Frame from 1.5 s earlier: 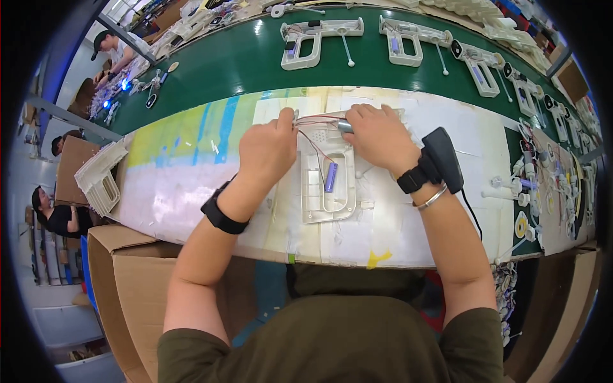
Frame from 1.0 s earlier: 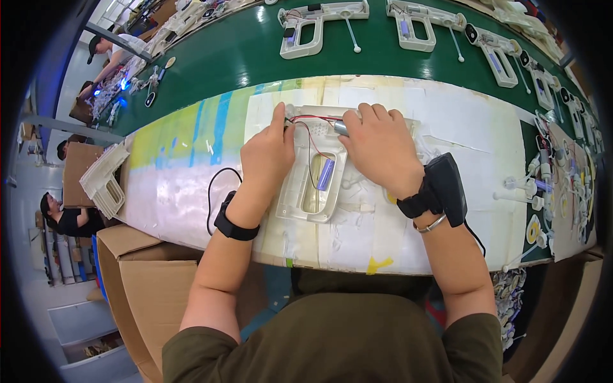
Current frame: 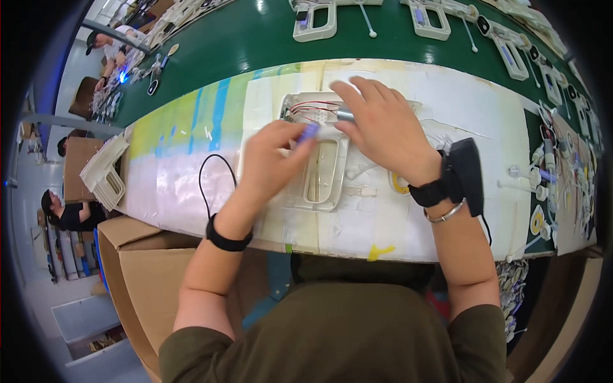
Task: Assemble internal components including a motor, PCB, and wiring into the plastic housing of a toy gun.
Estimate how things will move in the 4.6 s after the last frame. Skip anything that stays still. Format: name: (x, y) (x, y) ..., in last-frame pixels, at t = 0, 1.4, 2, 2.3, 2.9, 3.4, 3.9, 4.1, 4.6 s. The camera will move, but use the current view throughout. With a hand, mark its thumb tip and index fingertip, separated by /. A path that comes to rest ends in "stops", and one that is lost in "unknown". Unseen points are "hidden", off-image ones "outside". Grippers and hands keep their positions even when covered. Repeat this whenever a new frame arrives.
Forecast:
white plastic toy gun housing: (326, 139) (326, 139) (326, 139) (326, 139) (326, 139) (326, 139) (344, 162) (344, 164) (347, 171)
wired motor, PCB and battery assembly: (345, 114) (308, 113) (403, 112) (412, 116) (314, 116) (398, 139) (355, 141) (353, 142) (354, 150)
left hand: (314, 145)/(310, 140) (306, 170)/(307, 146) (412, 120)/(408, 98) (422, 125)/(417, 99) (308, 63)/(319, 60) (402, 149)/(406, 141) (336, 154)/(332, 104) (334, 160)/(334, 108) (336, 162)/(334, 111)
right hand: (345, 118)/(345, 96) (332, 133)/(322, 129) (392, 201)/(401, 175) (387, 215)/(393, 188) (411, 190)/(420, 158) (419, 149)/(431, 121) (428, 120)/(440, 125) (425, 121)/(439, 125) (431, 133)/(441, 134)

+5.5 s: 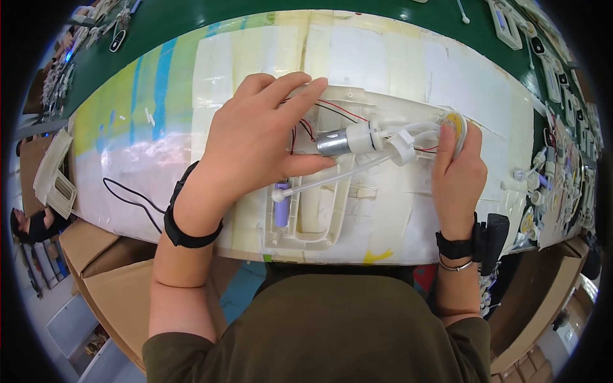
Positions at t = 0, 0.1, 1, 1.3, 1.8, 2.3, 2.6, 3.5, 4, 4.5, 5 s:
white plastic toy gun housing: (330, 168) (331, 168) (332, 153) (329, 157) (324, 183) (324, 183) (324, 183) (323, 159) (328, 164) (313, 54) outside
wired motor, PCB and battery assembly: (343, 141) (343, 142) (329, 97) (332, 97) (401, 107) (396, 119) (391, 117) (338, 110) (343, 113) (295, 32) outside
left hand: (313, 156)/(323, 85) (315, 156)/(323, 86) (319, 129)/(320, 79) (312, 111)/(319, 75) (388, 125)/(392, 108) (385, 128)/(379, 126) (383, 130)/(382, 125) (307, 138)/(299, 126) (308, 129)/(307, 88) (279, 125)/(247, 48) outside
right hand: (441, 127)/(455, 121) (438, 127)/(454, 123) (428, 113)/(442, 120) (455, 132)/(468, 120) (440, 130)/(433, 107) (435, 143)/(428, 121) (406, 168)/(402, 149) (361, 129)/(357, 111) (366, 145)/(366, 116) (433, 153)/(442, 149) (399, 171)/(406, 162)

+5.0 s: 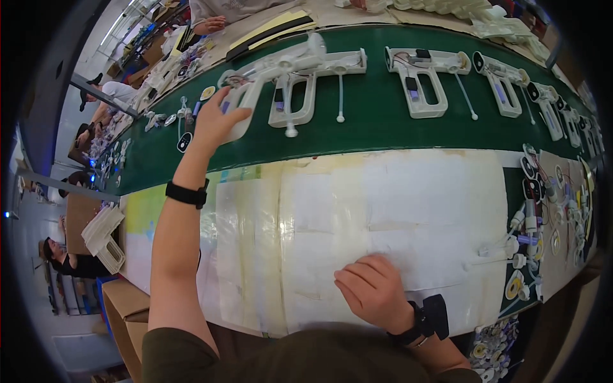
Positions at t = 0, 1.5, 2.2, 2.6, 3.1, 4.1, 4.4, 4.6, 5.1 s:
white plastic toy gun housing: (268, 79) (248, 87) stops
wired motor, PCB and battery assembly: (268, 67) (257, 74) stops
white plastic toy gun housing: hidden (108, 232) (293, 258) (298, 253) (285, 261) stops
wired motor, PCB and battery assembly: hidden (159, 118) (159, 118) (158, 116) (154, 106) outside (303, 232) (290, 232) (290, 231)
left hand: (248, 112)/(228, 90) (103, 234)/(98, 228) (242, 152)/(248, 140) (177, 121)/(180, 109) (106, 95)/(114, 86) (118, 327)/(83, 245) (255, 241)/(250, 218) (248, 238)/(240, 219) (244, 231)/(236, 212)
right hand: (343, 280)/(342, 274) (365, 256)/(364, 244) (349, 256)/(352, 230) (341, 268)/(346, 243) (331, 271)/(333, 250) (333, 376)/(334, 344) (321, 236)/(324, 215) (304, 231)/(306, 214) (301, 234)/(305, 216)

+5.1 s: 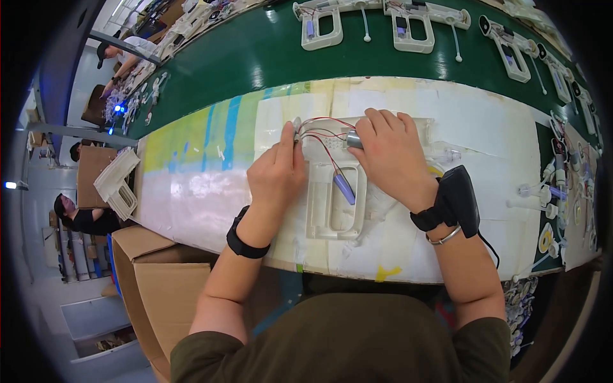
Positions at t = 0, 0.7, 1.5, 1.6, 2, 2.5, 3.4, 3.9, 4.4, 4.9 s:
wired motor, PCB and battery assembly: (353, 140) (354, 139) (347, 138) (340, 136) (332, 136) (355, 141) (324, 144) (321, 139) (323, 138) (346, 161)
left hand: (293, 145)/(289, 121) (301, 156)/(296, 129) (298, 155)/(291, 130) (294, 152)/(286, 128) (289, 155)/(284, 127) (336, 204)/(345, 191) (298, 189)/(296, 167) (328, 200)/(321, 192) (326, 196)/(328, 167) (299, 207)/(294, 184)
right hand: (358, 151)/(365, 131) (355, 148)/(362, 133) (354, 145)/(362, 130) (347, 147)/(356, 131) (345, 148)/(353, 133) (360, 149)/(364, 137) (318, 174)/(318, 171) (342, 154)/(341, 156) (341, 159)/(342, 161) (426, 190)/(426, 163)

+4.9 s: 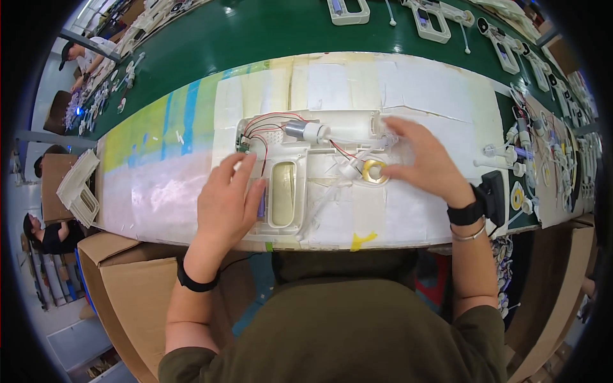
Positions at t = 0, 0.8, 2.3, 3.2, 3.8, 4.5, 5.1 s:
white plastic toy gun housing: (295, 155) (295, 155) (306, 159) (302, 165) stops
wired motor, PCB and battery assembly: (305, 130) (296, 130) (307, 137) (337, 140) (342, 134) (302, 133) (306, 121)
left hand: (260, 182)/(254, 157) (348, 164)/(351, 157) (306, 176)/(295, 119) (324, 152)/(332, 133) (338, 131)/(333, 132) (293, 152)/(290, 126) (290, 152)/(286, 150)
right hand: (389, 153)/(387, 126) (377, 186)/(384, 152) (388, 128)/(403, 122) (364, 153)/(361, 135) (365, 151)/(355, 136) (326, 141)/(309, 119) (329, 134)/(322, 111)

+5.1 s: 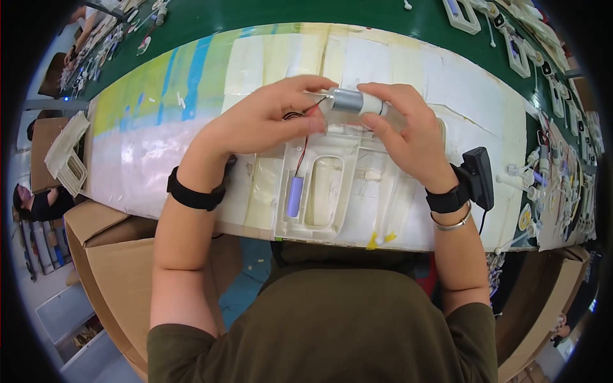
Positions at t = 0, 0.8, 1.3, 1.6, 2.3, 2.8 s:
white plastic toy gun housing: (335, 151) (325, 137) outside outside stops
wired motor, PCB and battery assembly: (351, 101) (334, 106) outside stops
left hand: (322, 131)/(315, 127) (320, 210)/(297, 146) outside (246, 42)/(232, 19) (229, 183)/(214, 159) (234, 179)/(223, 159)
right hand: (368, 118)/(365, 91) (372, 161)/(372, 141) (379, 159)/(378, 150) (366, 153)/(361, 139) (355, 154)/(353, 118) (363, 149)/(360, 118)

